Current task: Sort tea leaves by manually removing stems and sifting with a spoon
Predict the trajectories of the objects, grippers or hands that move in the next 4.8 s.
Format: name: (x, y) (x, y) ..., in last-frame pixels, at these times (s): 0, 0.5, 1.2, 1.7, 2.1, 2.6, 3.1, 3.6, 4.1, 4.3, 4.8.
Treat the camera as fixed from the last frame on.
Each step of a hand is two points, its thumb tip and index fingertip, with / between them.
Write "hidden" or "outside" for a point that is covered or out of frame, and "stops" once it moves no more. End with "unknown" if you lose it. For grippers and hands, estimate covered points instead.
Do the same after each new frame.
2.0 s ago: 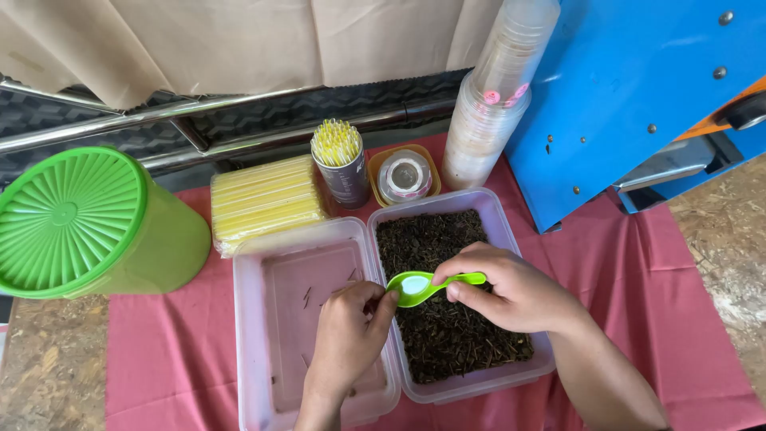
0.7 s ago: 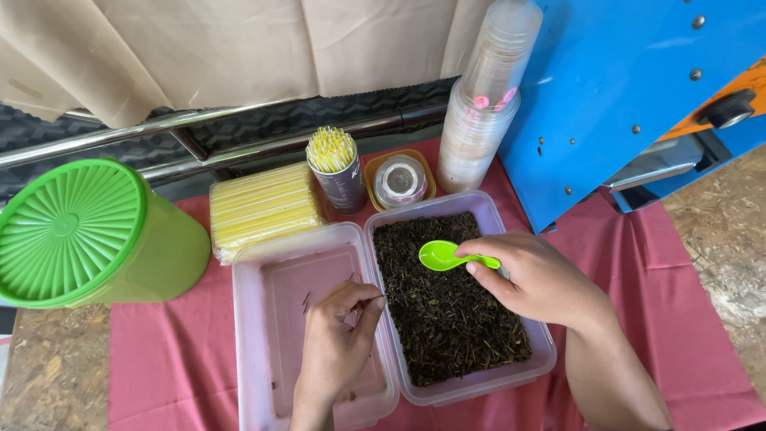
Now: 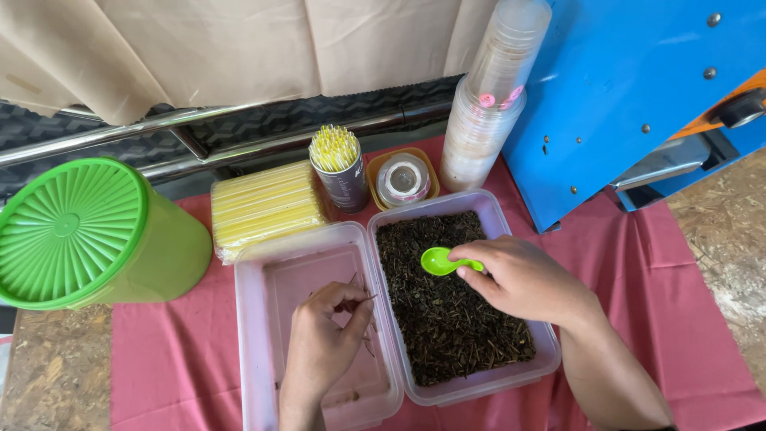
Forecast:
green plastic spoon: (449, 262) (417, 293) (453, 256) (457, 251) (451, 248) (446, 254) (452, 245) (431, 250) (458, 250) (453, 262) (448, 248)
thin brown tea stem: (369, 298) (363, 295) (350, 298) hidden hidden hidden hidden hidden hidden hidden hidden
left hand: (366, 306)/(371, 304) (362, 302)/(365, 307) (343, 307)/(347, 317) (337, 313)/(340, 321) (349, 314)/(343, 323) (399, 330)/(386, 322) (397, 331)/(385, 314) (394, 333)/(386, 305) (393, 328)/(377, 282) (393, 329)/(377, 281) (397, 332)/(383, 284)
right hand: (457, 274)/(447, 261) (426, 306)/(420, 298) (463, 269)/(457, 260) (469, 265)/(459, 253) (461, 260)/(449, 246) (457, 263)/(442, 254) (468, 259)/(450, 247) (450, 264)/(430, 257) (469, 254)/(453, 245) (467, 269)/(450, 262) (464, 258)/(445, 246)

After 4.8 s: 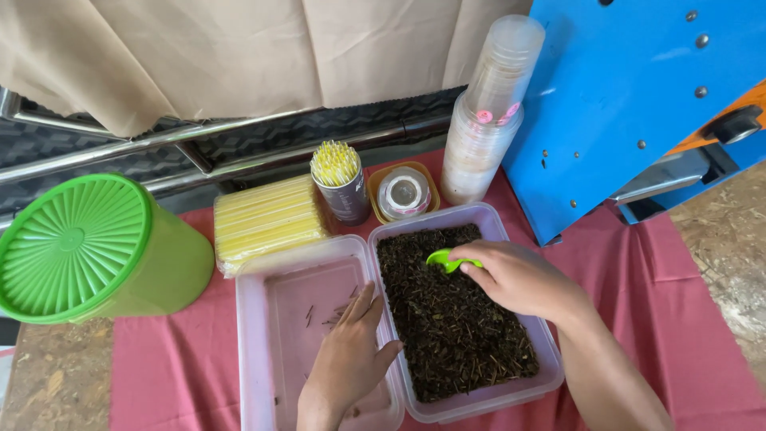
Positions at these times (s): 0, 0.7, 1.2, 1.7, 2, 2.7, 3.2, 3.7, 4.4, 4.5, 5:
green plastic spoon: (449, 260) (464, 267) (458, 271) (459, 271) (453, 286) (450, 278) (463, 267) (462, 283) (464, 283) (467, 282) (494, 305)
right hand: (465, 270)/(446, 258) (469, 267)/(464, 275) (470, 273)/(459, 271) (474, 280)/(456, 269) (465, 295)/(452, 284) (459, 279)/(453, 280) (477, 265)/(464, 261) (478, 288)/(464, 280) (461, 268)/(465, 279) (467, 265)/(475, 277) (494, 285)/(505, 300)

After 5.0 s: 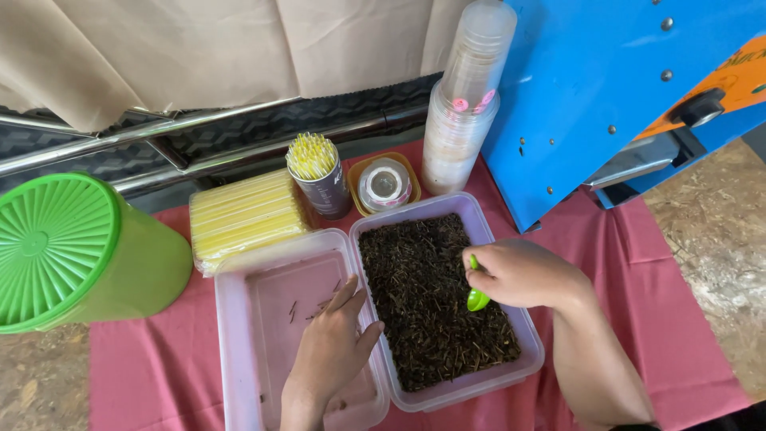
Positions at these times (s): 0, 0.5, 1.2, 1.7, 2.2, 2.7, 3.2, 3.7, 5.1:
green plastic spoon: (476, 292) (450, 229) (445, 234) (446, 236) (450, 234) (445, 241) (441, 243) (446, 238) (434, 261)
thin brown tea stem: hidden hidden hidden hidden hidden hidden hidden (429, 250) (416, 277)
right hand: (476, 273)/(486, 287) (464, 230)/(458, 230) (460, 229)/(448, 231) (459, 226)/(449, 231) (465, 223)/(454, 229) (469, 231)/(448, 234) (464, 231)/(446, 238) (463, 228)/(450, 232) (450, 246)/(439, 254)

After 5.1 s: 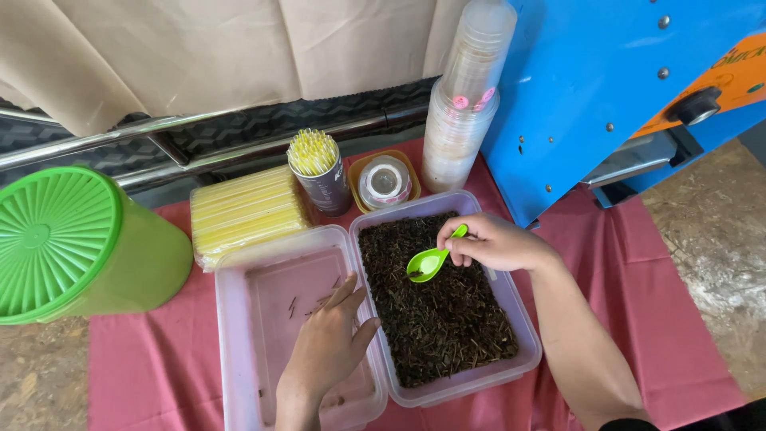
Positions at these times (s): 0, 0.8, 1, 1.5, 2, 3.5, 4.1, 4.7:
green plastic spoon: (433, 259) (416, 279) (415, 286) (430, 257) (453, 235) (446, 242) (444, 247) (434, 253)
thin brown tea stem: (415, 274) (389, 295) (390, 298) (366, 294) (353, 292) (321, 305) hidden hidden
left hand: (376, 322)/(366, 293) (385, 303)/(379, 297) (383, 302)/(377, 312) (368, 298)/(367, 302) (346, 305)/(350, 303) (318, 312)/(309, 331) (332, 320)/(329, 299) (379, 317)/(370, 283)
right hand: (450, 244)/(439, 252) (434, 269)/(424, 274) (433, 274)/(423, 280) (445, 264)/(433, 260) (468, 235)/(461, 232) (458, 229)/(452, 235) (465, 234)/(453, 241) (446, 262)/(444, 257)

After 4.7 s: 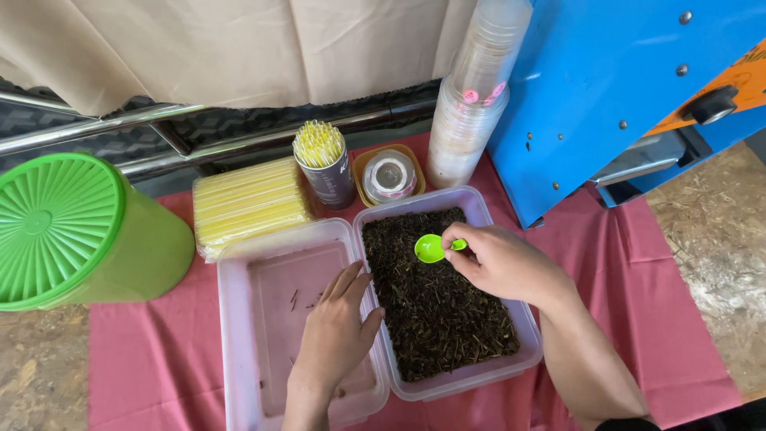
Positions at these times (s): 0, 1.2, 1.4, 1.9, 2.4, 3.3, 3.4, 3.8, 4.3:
green plastic spoon: (437, 248) (445, 263) (441, 263) (438, 261) (439, 256) (414, 279) (412, 284) (414, 286) (436, 233)
thin brown tea stem: hidden (428, 269) (423, 267) (419, 268) (417, 265) (384, 286) (383, 289) (384, 293) (372, 295)
left hand: (380, 311)/(371, 277) (381, 322)/(373, 282) (382, 322)/(373, 282) (381, 322)/(374, 282) (381, 321)/(373, 280) (378, 288)/(371, 307) (382, 291)/(372, 309) (384, 296)/(370, 318) (370, 301)/(368, 305)
right hand: (449, 257)/(447, 252) (456, 254)/(455, 263) (452, 253)/(453, 264) (453, 249)/(449, 258) (459, 246)/(451, 253) (433, 273)/(426, 278) (433, 277)/(424, 282) (433, 278)/(424, 282) (451, 238)/(435, 226)

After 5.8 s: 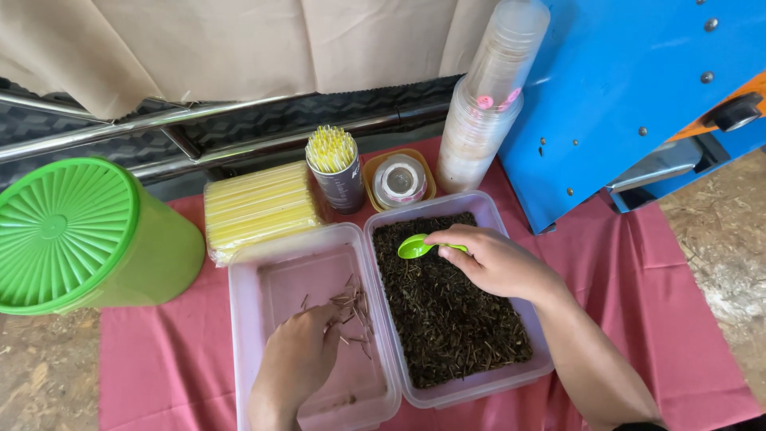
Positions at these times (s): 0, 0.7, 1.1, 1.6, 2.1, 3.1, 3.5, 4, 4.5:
green plastic spoon: (425, 247) (424, 251) (422, 253) (415, 259) (418, 268) (421, 273) (436, 253) (438, 255) (435, 267)
left hand: (332, 329)/(336, 330) (332, 331)/(335, 339) (332, 331)/(336, 340) (332, 333)/(337, 340) (332, 334)/(337, 341) (335, 332)/(338, 338) (333, 332)/(336, 334) (327, 319)/(323, 333) (393, 326)/(383, 307)
right hand: (442, 252)/(423, 241) (441, 256)/(421, 246) (439, 259)/(419, 252) (434, 267)/(417, 262) (432, 267)/(420, 266) (432, 265)/(424, 268) (451, 260)/(437, 254) (453, 263)/(442, 251) (443, 268)/(440, 262)

